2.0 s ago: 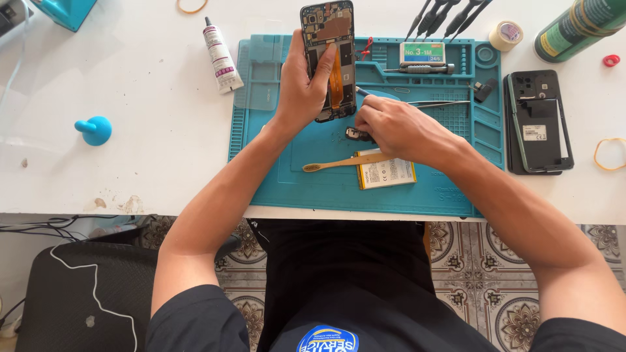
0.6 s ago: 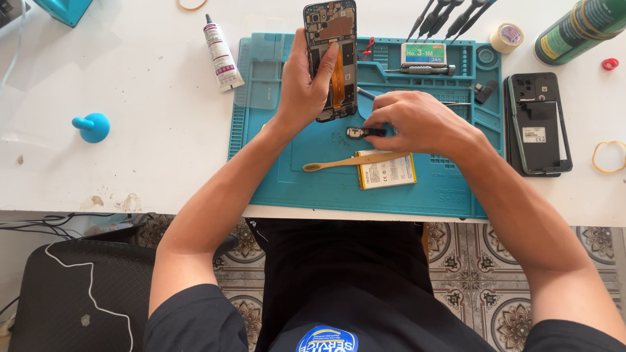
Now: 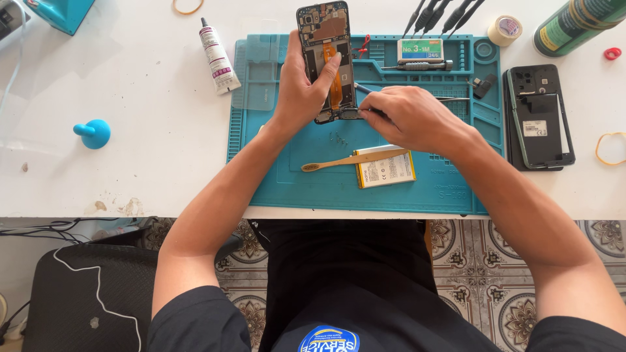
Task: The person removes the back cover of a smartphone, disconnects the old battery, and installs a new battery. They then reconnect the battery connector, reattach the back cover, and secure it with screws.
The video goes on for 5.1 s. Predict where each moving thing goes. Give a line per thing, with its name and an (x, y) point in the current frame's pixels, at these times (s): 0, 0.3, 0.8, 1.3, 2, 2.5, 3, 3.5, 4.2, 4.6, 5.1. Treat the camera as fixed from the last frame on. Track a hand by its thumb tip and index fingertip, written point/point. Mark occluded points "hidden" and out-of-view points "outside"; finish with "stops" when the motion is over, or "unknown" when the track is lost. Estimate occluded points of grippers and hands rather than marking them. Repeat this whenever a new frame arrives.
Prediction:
opened smartphone body: (328, 62) (335, 59) (325, 51) (337, 45) (329, 40) (313, 26) (312, 23) (308, 26) (310, 25) (314, 23) (318, 26)
small black cover plate with silver pad: (351, 114) (345, 113) (356, 99) (361, 97) (382, 49) (367, 78) hidden hidden hidden hidden hidden
small black loudspeaker module: hidden hidden hidden hidden hidden (320, 105) (320, 105) (320, 104) (333, 96) (345, 90) (349, 88)
left hand: (337, 57)/(324, 38) (344, 63)/(335, 43) (331, 57)/(319, 36) (340, 76)/(328, 35) (334, 70)/(302, 18) (321, 59)/(274, 3) (320, 53)/(283, 1) (309, 41)/(281, 3) (308, 41)/(283, 3) (314, 43)/(286, 2) (317, 44)/(288, 2)
right hand: (367, 116)/(368, 112) (360, 120)/(354, 109) (362, 110)/(361, 103) (368, 87)/(369, 79) (405, 53)/(410, 38) (386, 69)/(383, 55) (368, 91)/(370, 67) (341, 122)/(342, 113) (351, 100)/(353, 93) (361, 94)/(361, 85) (365, 85)/(364, 79)

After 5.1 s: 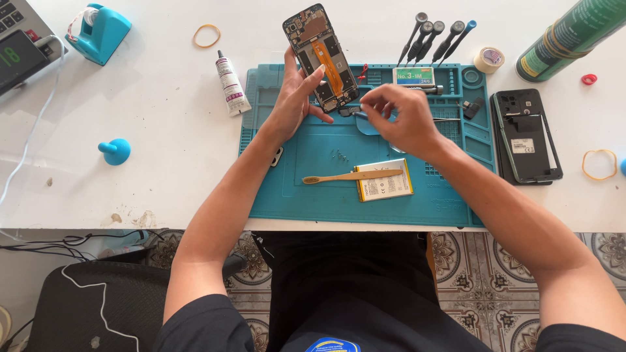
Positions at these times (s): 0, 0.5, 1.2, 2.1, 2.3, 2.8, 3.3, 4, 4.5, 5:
opened smartphone body: (321, 57) (331, 62) (333, 64) (332, 61) (333, 59) (337, 60) (349, 49) (348, 45) (349, 47) (356, 46)
left hand: (320, 73)/(294, 37) (335, 91)/(307, 38) (342, 95)/(311, 40) (346, 104)/(306, 38) (346, 106)/(308, 38) (350, 110)/(315, 46) (353, 106)/(354, 86) (352, 104)/(357, 89) (357, 109)/(359, 94) (358, 109)/(364, 93)
right hand: (365, 108)/(363, 103) (363, 109)/(361, 102) (364, 110)/(362, 99) (364, 103)/(372, 88) (361, 107)/(367, 110) (363, 108)/(366, 110) (377, 92)/(375, 96) (369, 102)/(371, 101) stops

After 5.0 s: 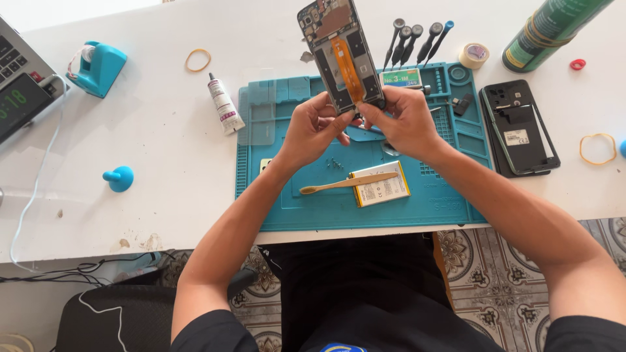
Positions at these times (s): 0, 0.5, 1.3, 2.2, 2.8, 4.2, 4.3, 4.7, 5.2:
opened smartphone body: (341, 55) (308, 49) (283, 60) (301, 61) (345, 92) (354, 96) (353, 96) (350, 105) (354, 94)
yellow-edged phone battery: (379, 184) (379, 184) (382, 183) (372, 134) (374, 88) (355, 112) (356, 112) (353, 119) (366, 107)
small black loudspeaker module: hidden hidden hidden hidden (360, 139) (356, 145) (357, 144) (355, 153) hidden
left hand: (350, 116)/(355, 99) (326, 90)/(327, 84) (317, 88)/(302, 72) (328, 98)/(315, 75) (356, 134)/(353, 103) (352, 118)/(359, 106) (353, 118)/(360, 108) (349, 108)/(355, 101) (350, 111)/(344, 74)
right hand: (362, 109)/(358, 108) (366, 100)/(368, 101) (371, 204)/(375, 165) (367, 107)/(378, 127) (396, 68)/(397, 90) (363, 105)/(379, 97) (360, 108)/(370, 104) (356, 111)/(366, 91) (363, 142)/(365, 67)

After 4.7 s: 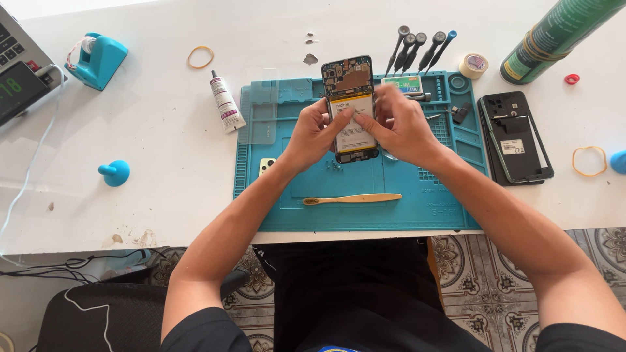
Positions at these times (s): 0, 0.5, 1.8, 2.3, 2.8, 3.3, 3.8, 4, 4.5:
yellow-edged phone battery: (353, 123) (366, 111) (366, 122) stops
left hand: (350, 112)/(355, 105) (351, 115)/(346, 78) (355, 131)/(353, 87) (355, 135)/(353, 95) (358, 139)/(353, 92) (358, 139)/(353, 89) stops
right hand: (357, 115)/(367, 96) (362, 146)/(367, 72) (367, 154)/(354, 90) (368, 155)/(355, 90) (366, 154)/(356, 93) (367, 153)/(356, 91) (366, 153)/(359, 89) (366, 152)/(357, 92) (368, 153)/(355, 93)

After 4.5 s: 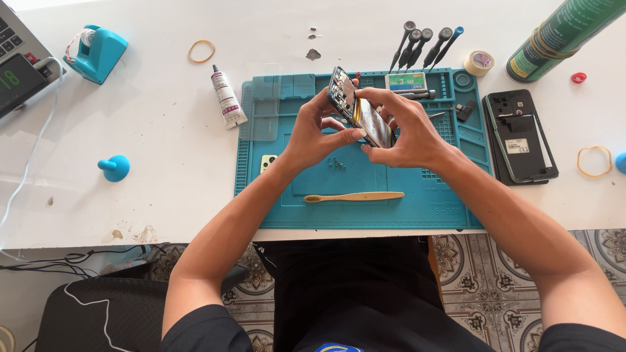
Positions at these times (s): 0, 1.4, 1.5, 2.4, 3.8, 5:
opened smartphone body: (361, 108) (350, 144) (349, 145) (348, 148) (350, 145) (345, 143)
yellow-edged phone battery: (372, 122) (362, 152) (361, 153) (364, 155) (363, 153) (358, 154)
left hand: (361, 135)/(354, 83) (348, 140)/(337, 128) (346, 145)/(338, 131) (349, 145)/(341, 124) (348, 141)/(338, 128) (347, 144)/(334, 129)
right hand: (370, 150)/(358, 89) (377, 180)/(353, 112) (376, 180)/(350, 112) (364, 184)/(341, 127) (371, 178)/(363, 119) (362, 181)/(344, 133)

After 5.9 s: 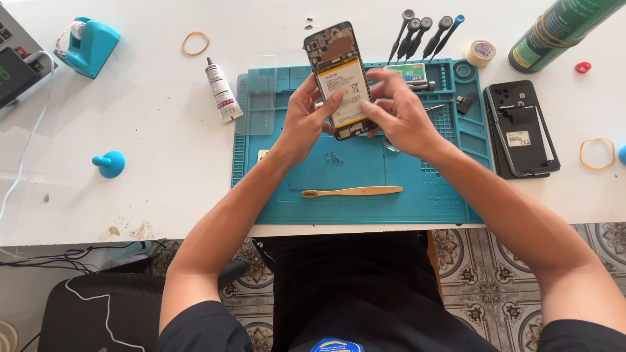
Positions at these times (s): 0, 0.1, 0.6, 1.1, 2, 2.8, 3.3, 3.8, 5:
opened smartphone body: (341, 80) (337, 76) (350, 61) (342, 73) (296, 63) (290, 82) (291, 89) (295, 89) (306, 70)
yellow-edged phone battery: (344, 94) (341, 90) (354, 77) (347, 87) (302, 75) (292, 93) (295, 98) (299, 100) (316, 76)
small black loudspeaker module: (349, 131) (345, 128) (348, 127) (351, 126) (312, 108) (295, 126) (299, 132) hidden hidden
black phone mid-frame: (522, 121) (522, 121) (522, 121) (522, 121) (522, 121) (522, 121) (522, 121) (522, 131) (394, 152)
left hand: (339, 93)/(339, 70) (338, 89)/(337, 68) (357, 112)/(360, 92) (339, 87)/(344, 72) (291, 60)/(294, 52) (261, 63)/(298, 55) (254, 76)/(293, 63) (250, 77)/(301, 66) (290, 67)/(308, 51)
right hand: (364, 105)/(368, 75) (356, 122)/(356, 100) (362, 109)/(367, 89) (358, 118)/(360, 95) (375, 103)/(374, 92) (399, 107)/(403, 73) (495, 154)/(526, 144) (539, 166)/(545, 161) (376, 142)/(378, 140)

